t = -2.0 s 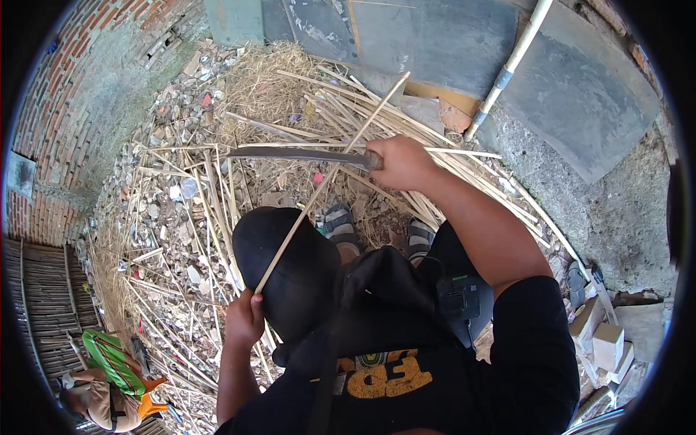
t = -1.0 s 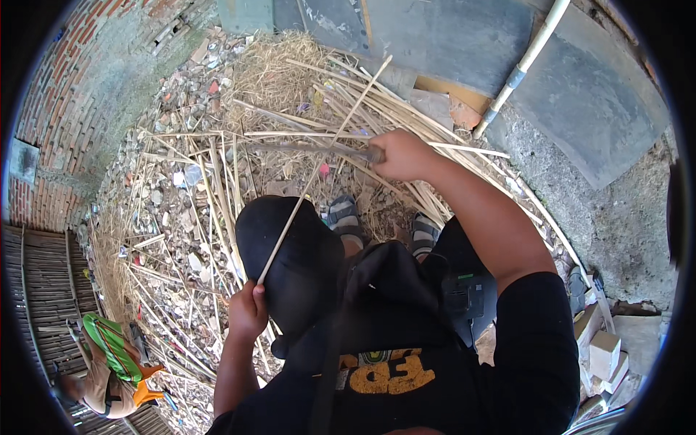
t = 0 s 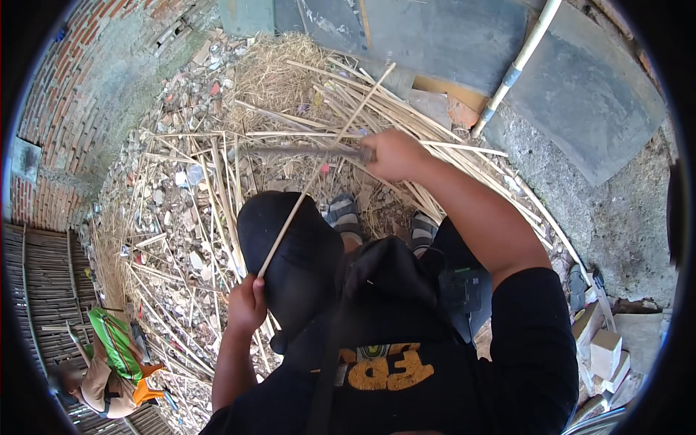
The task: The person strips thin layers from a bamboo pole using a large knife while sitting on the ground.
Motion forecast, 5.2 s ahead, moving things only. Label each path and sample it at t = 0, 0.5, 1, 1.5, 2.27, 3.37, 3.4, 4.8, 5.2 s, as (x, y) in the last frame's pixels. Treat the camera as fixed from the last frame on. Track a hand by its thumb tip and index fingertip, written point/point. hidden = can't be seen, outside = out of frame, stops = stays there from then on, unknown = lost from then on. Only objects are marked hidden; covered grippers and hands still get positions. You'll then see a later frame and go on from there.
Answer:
large knife with wooden handle: (310, 151) (323, 138) (310, 161) (343, 118) (335, 114) (361, 90) (355, 96) (405, 58) (358, 87)
long thin bamboo strip: (320, 169) (323, 184) (322, 180) (324, 178) (318, 167) stops
left hand: (259, 278)/(258, 290) (259, 283)/(254, 296) (258, 284)/(255, 298) (258, 281)/(253, 295) (254, 280)/(254, 293) (256, 282)/(255, 294) (255, 283)/(255, 294) (255, 291)/(249, 296) (253, 292)/(252, 298)
right hand: (373, 169)/(371, 159) (384, 161)/(382, 151) (374, 165)/(373, 154) (396, 143)/(395, 136) (395, 145)/(390, 135) (403, 134)/(398, 125) (406, 131)/(400, 123) (430, 109)/(438, 102) (407, 124)/(410, 114)

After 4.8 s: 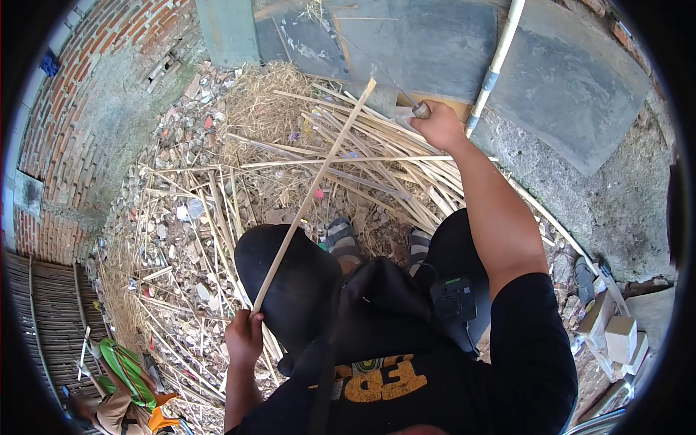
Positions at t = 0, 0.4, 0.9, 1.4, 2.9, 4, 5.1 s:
large knife with wooden handle: (383, 75) (339, 110) (312, 168) (303, 197) (313, 154) (321, 144) (309, 182)
right hand: (412, 123)/(421, 114) (390, 140)/(393, 130) (378, 174)/(374, 161) (368, 191)/(366, 180) (370, 175)/(367, 164) (382, 162)/(378, 151) (373, 167)/(366, 158)

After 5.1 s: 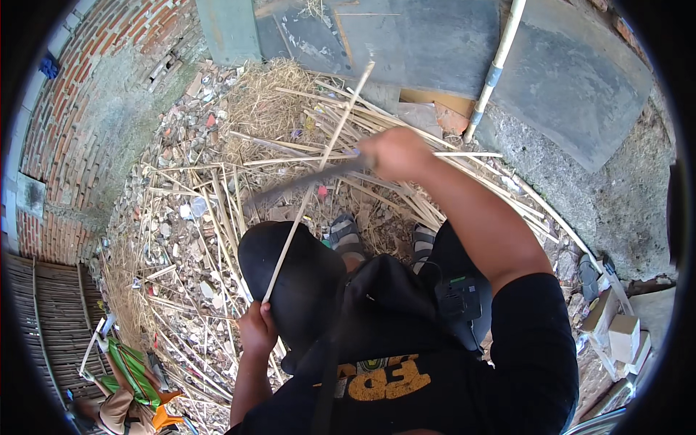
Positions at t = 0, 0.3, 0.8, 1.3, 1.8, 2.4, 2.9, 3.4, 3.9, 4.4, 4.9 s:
large knife with wooden handle: (311, 178) (319, 153) (317, 172) (334, 102) (362, 96) (377, 57) (333, 119) (314, 169) (325, 150) (325, 154) (361, 100)
long thin bamboo strip: (315, 179) (317, 179) (311, 194) (293, 204) (300, 215) (296, 208) (305, 186) (310, 191) (304, 215) (313, 198) (309, 199)
left hand: (265, 304)/(264, 315) (264, 303)/(264, 314) (255, 317)/(255, 326) (241, 320)/(242, 328) (247, 321)/(246, 327) (247, 317)/(245, 321) (261, 307)/(255, 314) (262, 309)/(259, 316) (245, 344)/(241, 348) (253, 328)/(250, 337) (251, 326)/(250, 336)
right hand: (376, 162)/(368, 153) (386, 155)/(381, 147) (388, 154)/(382, 150) (391, 135)/(392, 125) (411, 129)/(407, 119) (406, 116)/(412, 107) (386, 148)/(391, 138) (385, 169)/(382, 158) (389, 160)/(388, 149) (390, 163)/(392, 151) (406, 133)/(404, 123)

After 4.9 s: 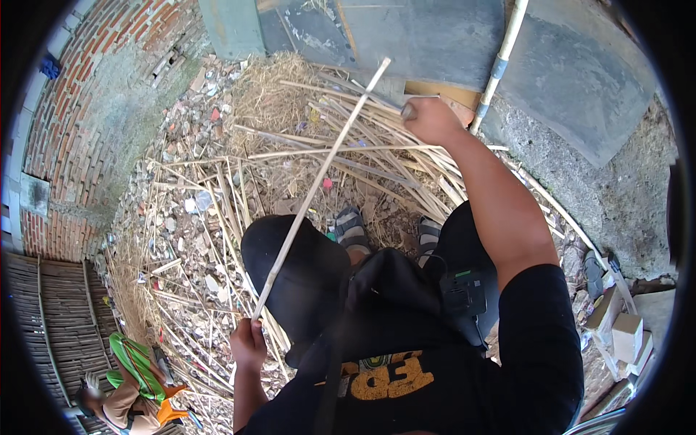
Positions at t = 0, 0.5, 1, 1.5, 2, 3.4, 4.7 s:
large knife with wooden handle: (364, 92) (316, 169) (319, 137) (299, 196) (326, 125) (298, 188) (329, 144)
long thin bamboo strip: (313, 192) (330, 174) (330, 178) (329, 168) (329, 178) (312, 170) (334, 187)
left hand: (255, 320)/(254, 330) (269, 300)/(270, 308) (268, 295)/(268, 307) (266, 296)/(268, 309) (267, 292)/(268, 305) (268, 296)/(269, 309) (271, 294)/(266, 303)
right hand: (409, 126)/(407, 116) (385, 166)/(380, 155) (380, 156)/(377, 147) (366, 180)/(364, 171) (379, 153)/(376, 147) (365, 184)/(359, 170) (387, 156)/(384, 149)

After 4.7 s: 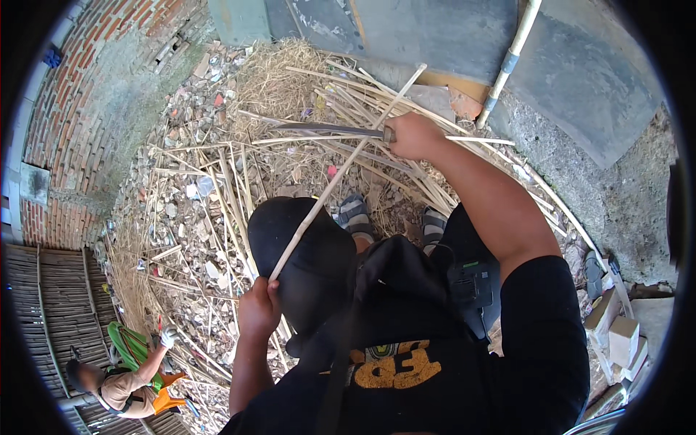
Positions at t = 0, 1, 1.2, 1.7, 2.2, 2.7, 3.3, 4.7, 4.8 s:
large knife with wooden handle: (337, 129) (309, 176) (339, 99) (325, 127) (322, 166) (353, 115) (338, 110) (313, 166) (317, 156)
long thin bamboo strip: (340, 173) (342, 156) (331, 151) (332, 149) (345, 159) (342, 161) (342, 157) (319, 150) (321, 152)
right hand: (396, 143)/(392, 137) (377, 160)/(369, 152) (391, 128)/(386, 122) (387, 145)/(382, 135) (390, 157)/(386, 148) (405, 139)/(399, 133) (398, 138)/(395, 128) (381, 163)/(379, 152) (381, 163)/(380, 153)

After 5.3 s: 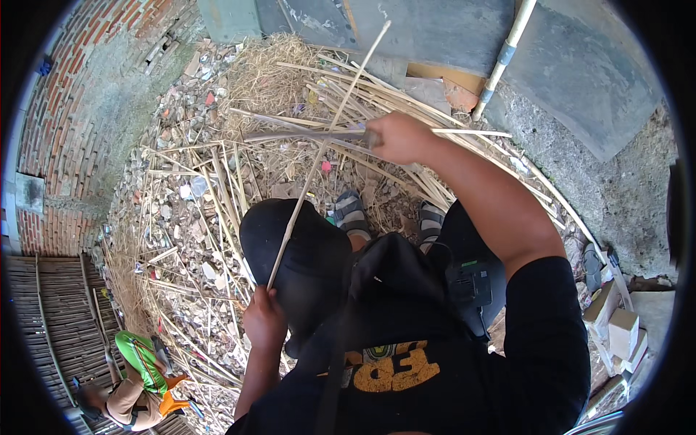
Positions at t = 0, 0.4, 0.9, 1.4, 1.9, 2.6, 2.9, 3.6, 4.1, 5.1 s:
large knife with wooden handle: (313, 135) (302, 156) (325, 138) (330, 123) (305, 143) (313, 136) (324, 115) (349, 92) (317, 150) (349, 43)
long thin bamboo strip: (319, 156) (327, 155) (331, 152) (338, 173) (331, 153) (336, 159) (336, 157) (338, 157) (328, 160) (322, 165)
left hand: (271, 291)/(266, 291) (269, 289)/(264, 290) (270, 287)/(266, 289) (271, 287)/(265, 290) (268, 285)/(266, 292) (269, 285)/(265, 291) (268, 283)/(265, 290) (267, 281)/(264, 291) (258, 295)/(260, 309) (250, 305)/(257, 324)
right hand: (379, 151)/(373, 142) (371, 162)/(367, 148) (377, 150)/(373, 143) (389, 144)/(384, 129) (376, 156)/(370, 147) (382, 147)/(380, 137) (388, 136)/(386, 128) (406, 121)/(402, 111) (384, 151)/(380, 141) (373, 118)/(377, 115)

